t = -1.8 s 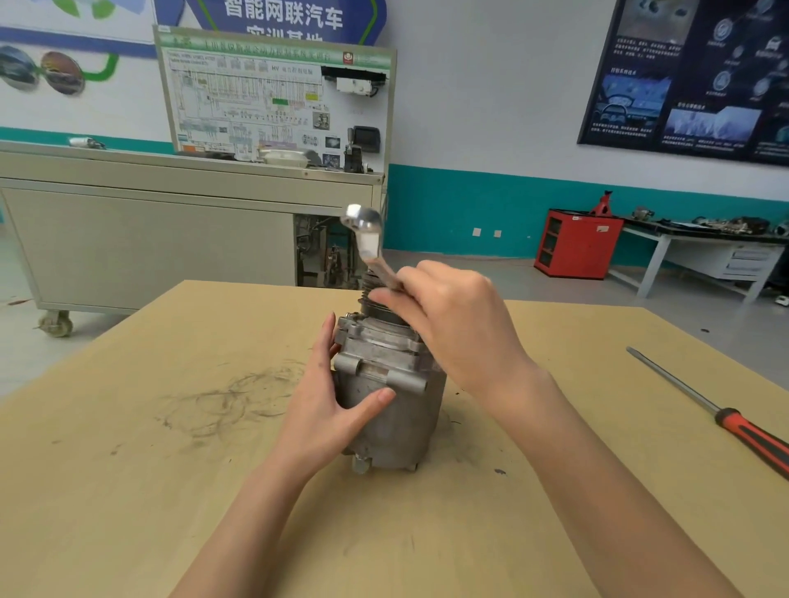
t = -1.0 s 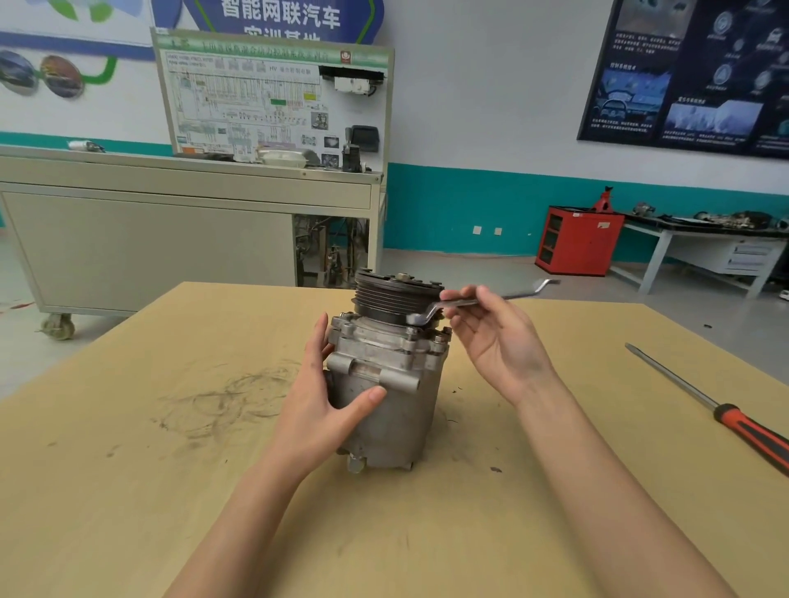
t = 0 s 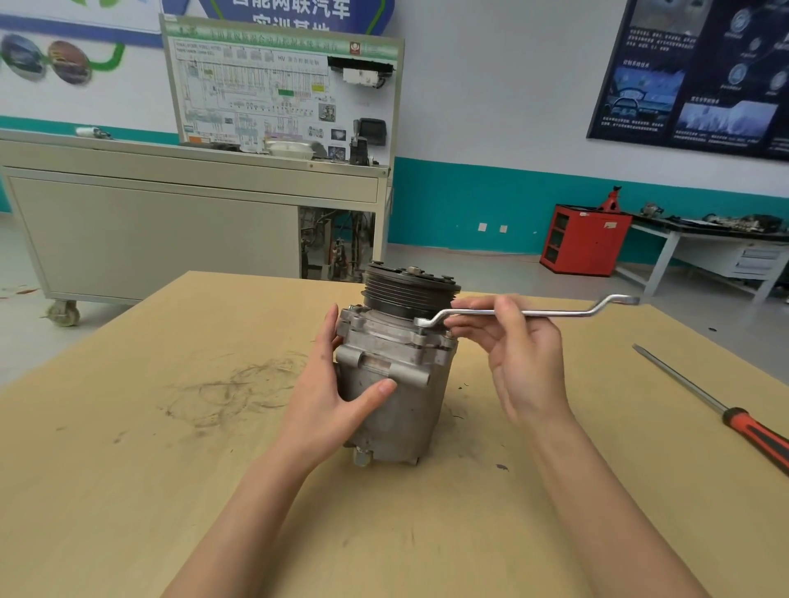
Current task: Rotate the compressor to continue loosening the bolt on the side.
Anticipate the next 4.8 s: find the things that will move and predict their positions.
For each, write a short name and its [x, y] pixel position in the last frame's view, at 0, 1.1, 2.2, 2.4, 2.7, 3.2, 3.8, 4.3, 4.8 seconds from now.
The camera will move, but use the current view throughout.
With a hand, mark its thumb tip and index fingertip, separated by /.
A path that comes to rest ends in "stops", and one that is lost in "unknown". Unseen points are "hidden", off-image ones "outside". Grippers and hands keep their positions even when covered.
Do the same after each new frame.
silver offset ring wrench: [520, 313] [452, 299] [491, 313] [496, 319] [484, 301] [491, 312] [505, 289] [495, 285] [490, 310]
right hand: [493, 292]/[464, 306] [421, 297]/[427, 301] [461, 297]/[446, 303] [462, 294]/[440, 308] [481, 285]/[460, 297] [455, 292]/[438, 297] [498, 273]/[502, 266] [484, 257]/[451, 290] [498, 298]/[486, 306]

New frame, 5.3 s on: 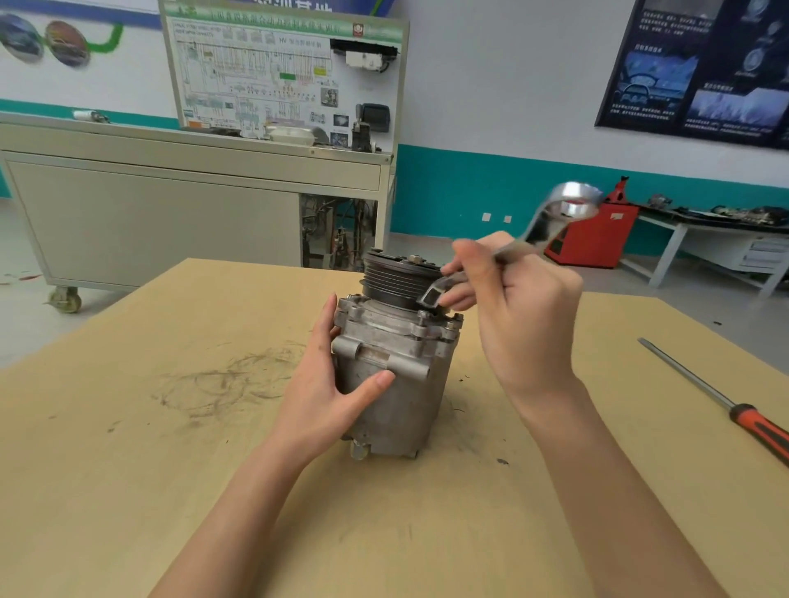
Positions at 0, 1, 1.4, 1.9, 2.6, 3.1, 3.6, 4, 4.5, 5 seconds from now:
silver offset ring wrench: [493, 256] [526, 259] [467, 292] [489, 299] [449, 325] [494, 280] [500, 307] [479, 346] [531, 313] [537, 254]
right hand: [461, 238]/[448, 270] [542, 216]/[498, 255] [442, 273]/[439, 290] [504, 280]/[490, 290] [419, 297]/[432, 312] [516, 256]/[493, 275] [484, 279]/[458, 295] [455, 316]/[446, 315] [522, 274]/[485, 302] [496, 219]/[485, 257]

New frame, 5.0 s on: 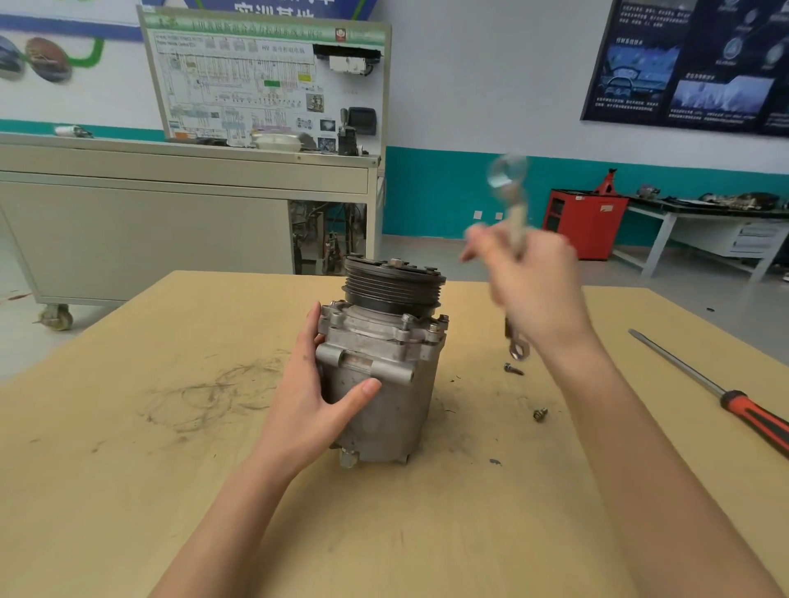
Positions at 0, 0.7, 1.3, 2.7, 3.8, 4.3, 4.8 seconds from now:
silver offset ring wrench: [514, 253] [571, 328] [561, 363] [498, 357] [429, 296] [344, 361] [482, 318]
small dark bolt: hidden [533, 339] [548, 401] stops
left hand: [380, 381]/[317, 296] [408, 371]/[312, 283] [380, 367]/[314, 271] [375, 364]/[316, 275] [374, 364]/[315, 273] [374, 363]/[326, 283] [375, 365]/[315, 277]
right hand: [472, 220]/[463, 258] [518, 321]/[538, 336] [538, 355]/[559, 376] [489, 324]/[457, 340] [405, 292]/[407, 292] [359, 327]/[366, 341] [484, 305]/[461, 314]

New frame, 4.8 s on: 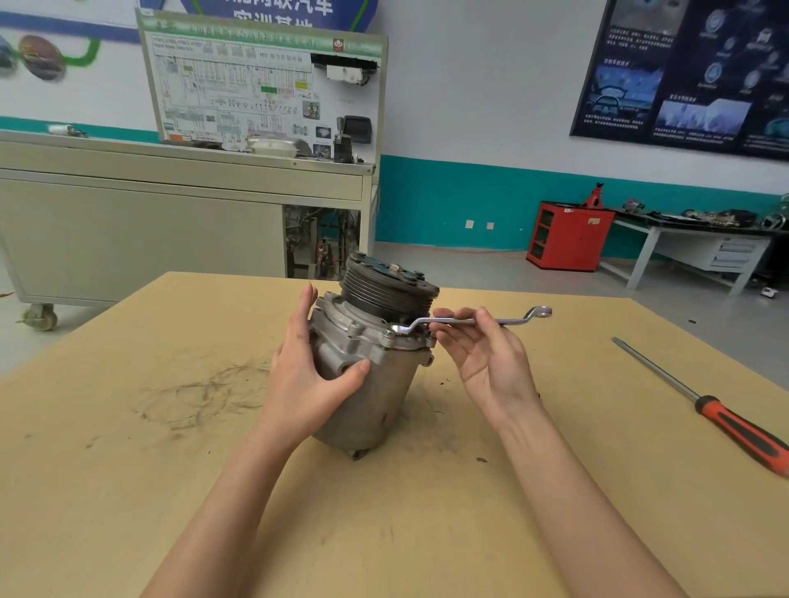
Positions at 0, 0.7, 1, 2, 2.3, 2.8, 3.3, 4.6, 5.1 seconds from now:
silver offset ring wrench: [471, 321] [359, 351] [488, 328] [345, 347] [483, 361] [496, 286] [332, 326] hidden hidden
left hand: [369, 362]/[313, 278] [375, 347]/[318, 273] [370, 364]/[315, 280] [378, 355]/[320, 280] [370, 363]/[317, 279] [372, 362]/[317, 280] [374, 355]/[328, 282] unknown
right hand: [473, 309]/[451, 316] [362, 324]/[371, 336] [482, 303]/[447, 315] [359, 329]/[366, 340] [457, 338]/[424, 344] [477, 262]/[445, 288] [346, 305]/[357, 320] unknown

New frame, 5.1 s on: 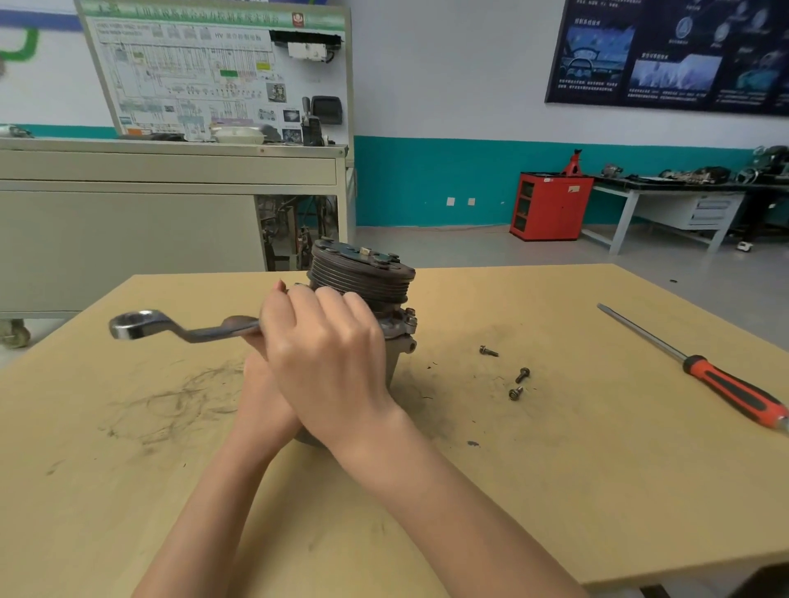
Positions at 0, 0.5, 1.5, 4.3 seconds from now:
silver offset ring wrench: hidden [470, 307] [304, 298] [464, 311]

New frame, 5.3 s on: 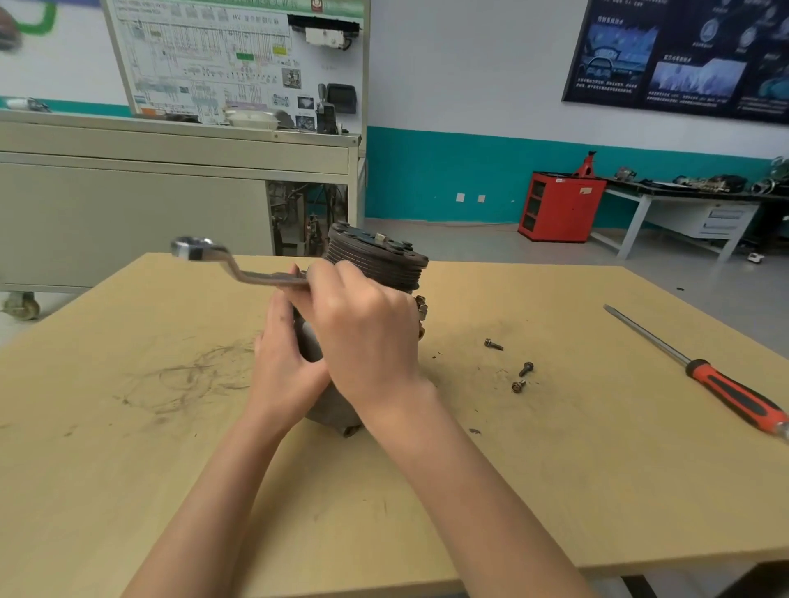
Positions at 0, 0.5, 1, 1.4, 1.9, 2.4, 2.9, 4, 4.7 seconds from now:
silver offset ring wrench: [284, 279] [455, 303] [452, 238] [317, 303] [447, 306] [431, 233] [328, 281] [469, 324] [426, 245]
left hand: [352, 327]/[329, 293] [354, 337]/[300, 262] [355, 337]/[300, 260] [353, 329]/[310, 260] [355, 337]/[301, 260] [354, 336]/[298, 260] [348, 329]/[311, 283] [354, 339]/[301, 263] [354, 337]/[297, 261]
right hand: [305, 271]/[326, 287] [451, 286]/[440, 290] [423, 228]/[402, 253] [332, 284]/[336, 296] [447, 288]/[445, 298] [403, 240]/[395, 256] [341, 265]/[338, 273] [421, 294]/[396, 303] [390, 251]/[400, 267]

